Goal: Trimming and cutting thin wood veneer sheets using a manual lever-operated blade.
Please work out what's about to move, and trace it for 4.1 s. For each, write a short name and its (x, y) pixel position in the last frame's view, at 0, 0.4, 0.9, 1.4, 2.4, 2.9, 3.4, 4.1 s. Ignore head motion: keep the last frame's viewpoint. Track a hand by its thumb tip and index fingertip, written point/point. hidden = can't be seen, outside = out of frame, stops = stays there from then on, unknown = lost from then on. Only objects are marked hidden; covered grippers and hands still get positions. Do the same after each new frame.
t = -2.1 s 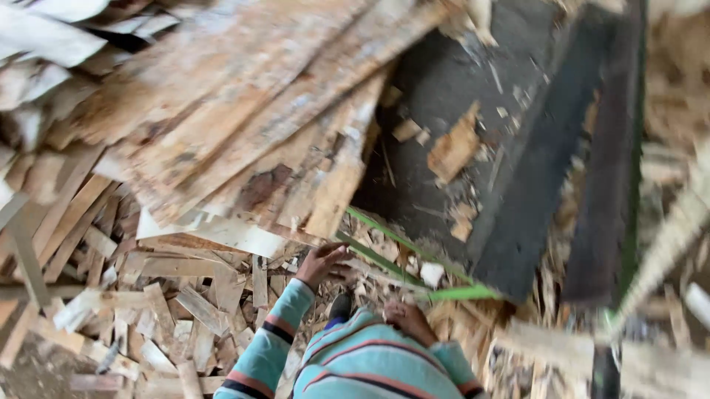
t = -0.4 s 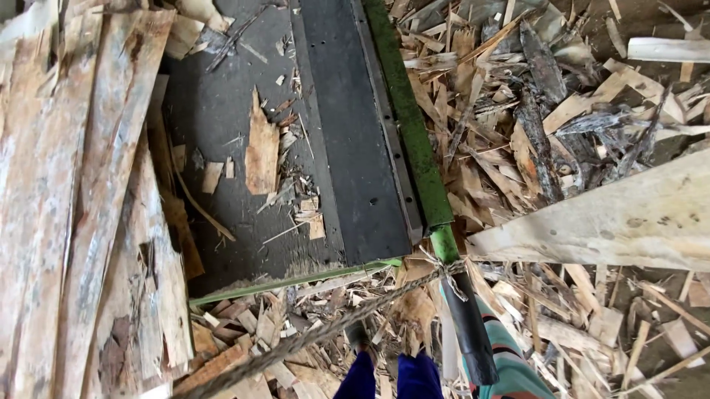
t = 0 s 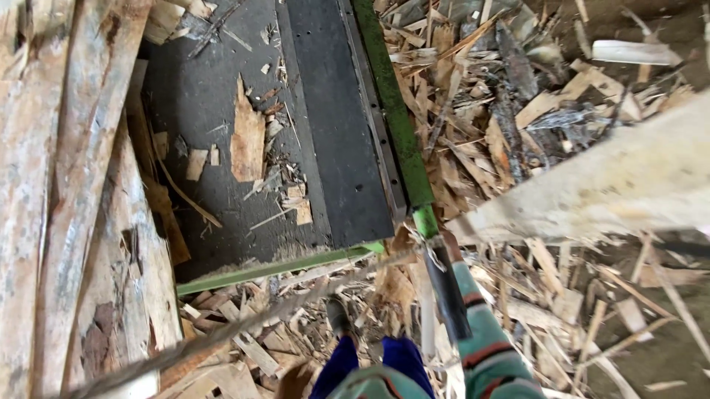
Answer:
green lever blade with black handle: (394, 116) (394, 116) (394, 116) (417, 117) (399, 117) (419, 113) (421, 119) (428, 99)
short brown veneer piece: (396, 277) (403, 244) (390, 268) (322, 230) (324, 159) (349, 186) (392, 154) (397, 125)
right hand: (437, 233)/(427, 235) (413, 287)/(416, 273) (396, 327)/(388, 312) (474, 253)/(454, 242) (433, 248)/(450, 230) (460, 255)/(472, 243) (456, 257)/(467, 237) (471, 240)/(486, 215)

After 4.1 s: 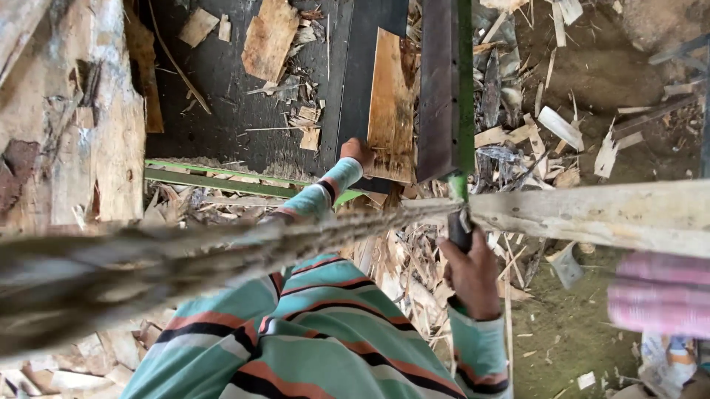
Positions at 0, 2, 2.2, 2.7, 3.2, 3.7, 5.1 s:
green lever blade with black handle: (446, 94) (397, 2) stops
long narrow veneer strip: (20, 33) (20, 33) (20, 33) (16, 48) (158, 62) (166, 60) (359, 115)
left hand: (374, 151)/(362, 153) outside outside outside outside (59, 156)/(39, 116) (291, 222)/(323, 222)

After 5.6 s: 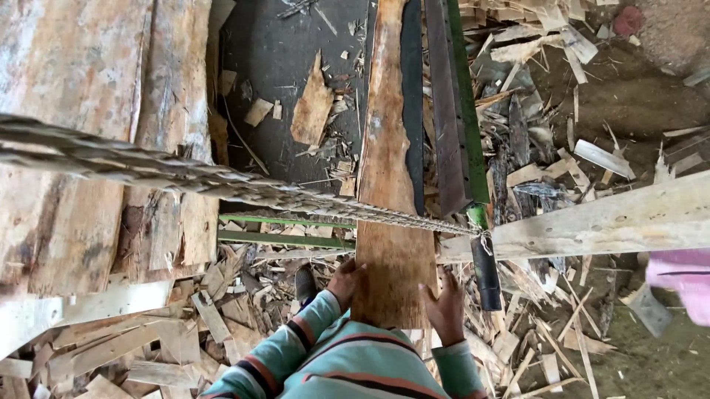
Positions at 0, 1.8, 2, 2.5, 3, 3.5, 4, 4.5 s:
green lever blade with black handle: (455, 116) (456, 116) (460, 117) (474, 119) (447, 127) (449, 132) (442, 136) (467, 126)
long narrow veneer strip: (388, 155) (416, 141) (415, 137) (423, 135) (409, 130) (408, 131) (407, 132) (386, 131)
left hand: (362, 275)/(369, 266) (399, 230)/(400, 225) (406, 211)/(398, 204) (406, 202)/(393, 198) (406, 200)/(391, 193) (404, 194)/(391, 192) (402, 182)/(391, 180) (376, 217)/(368, 210)
right hand: (422, 285)/(440, 267) (469, 262)/(477, 259) (477, 260)/(486, 262) (481, 268)/(486, 265) (454, 266)/(463, 264) (457, 259)/(470, 256) (457, 271)/(471, 258) (479, 268)/(483, 273)

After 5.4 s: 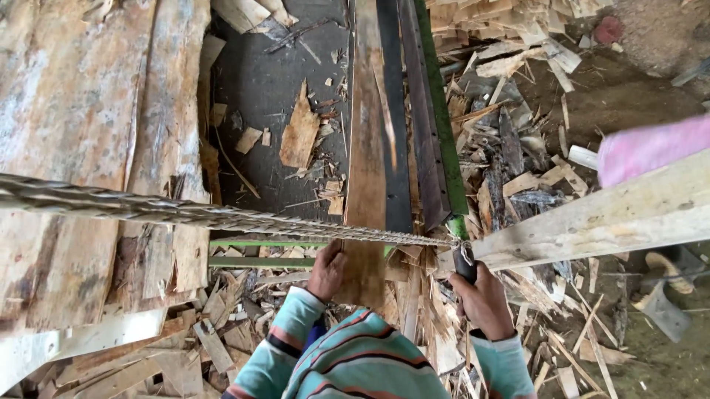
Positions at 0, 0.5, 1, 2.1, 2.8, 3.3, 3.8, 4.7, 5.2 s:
green lever blade with black handle: (429, 122) (423, 125) (428, 122) (413, 126) (428, 127) (418, 133) (424, 126) (399, 101) (399, 101)
long narrow veneer strip: (367, 144) (373, 154) (393, 143) (393, 140) (398, 137) (390, 134) (377, 132) (92, 175) hidden
left hand: (345, 256)/(343, 248) (366, 283)/(361, 251) (388, 260)/(381, 236) (392, 227)/(380, 204) (394, 200)/(381, 175) (388, 206)/(376, 183) (358, 236)/(360, 229) (194, 298)/(191, 285) (103, 276)/(68, 269)
right hand: (450, 273)/(461, 268) (444, 274)/(449, 272) (447, 265)/(450, 269) (433, 265)/(441, 265) (450, 262)/(458, 265) (433, 280)/(442, 286) (436, 281)/(448, 289) unknown

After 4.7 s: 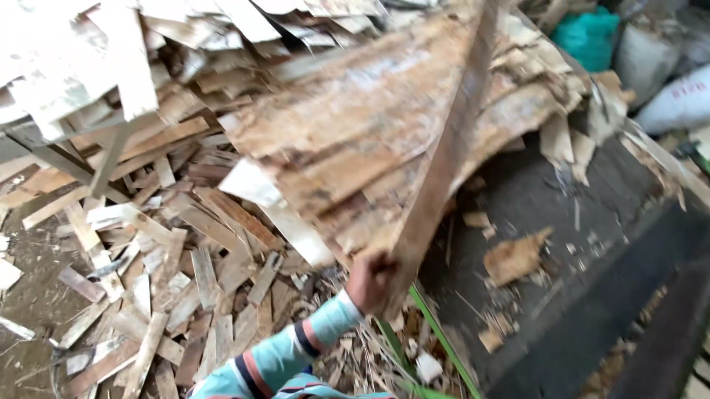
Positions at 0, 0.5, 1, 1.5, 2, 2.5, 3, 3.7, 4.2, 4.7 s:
wide ragged-edged veneer sheet: (361, 122) (361, 122) (361, 122) (361, 122) (361, 122) (361, 122) (361, 122) (376, 152) (377, 142) (395, 138)
left hand: (390, 262)/(396, 254) (354, 189)/(343, 166) (318, 207)/(297, 185) (315, 211)/(306, 194) (304, 200)/(292, 186) (273, 167)/(250, 149) (272, 166)/(245, 148) (260, 140)/(255, 142) (272, 121)/(275, 118) (306, 133)/(305, 131)

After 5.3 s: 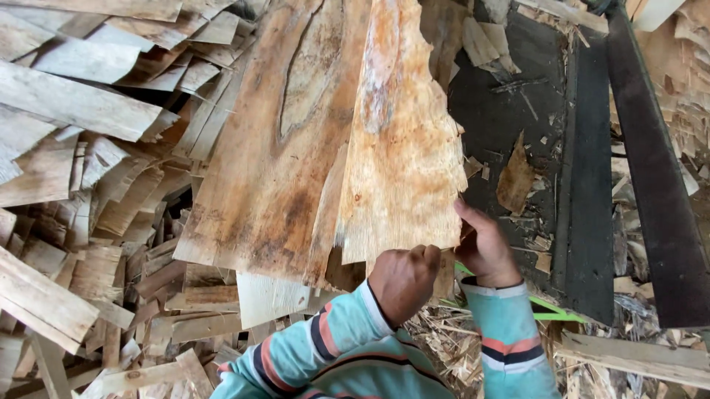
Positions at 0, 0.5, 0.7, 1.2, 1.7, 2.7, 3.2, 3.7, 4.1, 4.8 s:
wide ragged-edged veneer sheet: (399, 139) (416, 135) (452, 159) (417, 171) (415, 169) (443, 182) (445, 188) (448, 190) (448, 187) (481, 192)
left hand: (427, 269)/(424, 262) (447, 277)/(442, 253) (389, 209)/(383, 190) (371, 205)/(363, 185) (371, 199)/(363, 179) (352, 222)/(329, 199) (361, 224)/(348, 215) (375, 240)/(367, 228) (392, 237)/(387, 231) (447, 233)/(445, 227)
right hand: (456, 203)/(437, 194) (468, 223)/(468, 225) (532, 270)/(528, 264) (501, 285)/(501, 283) (484, 295)/(479, 294) (539, 300)/(527, 294) (543, 297)/(539, 309) (539, 311)/(537, 308) (523, 324)/(534, 323) (461, 335)/(475, 283)

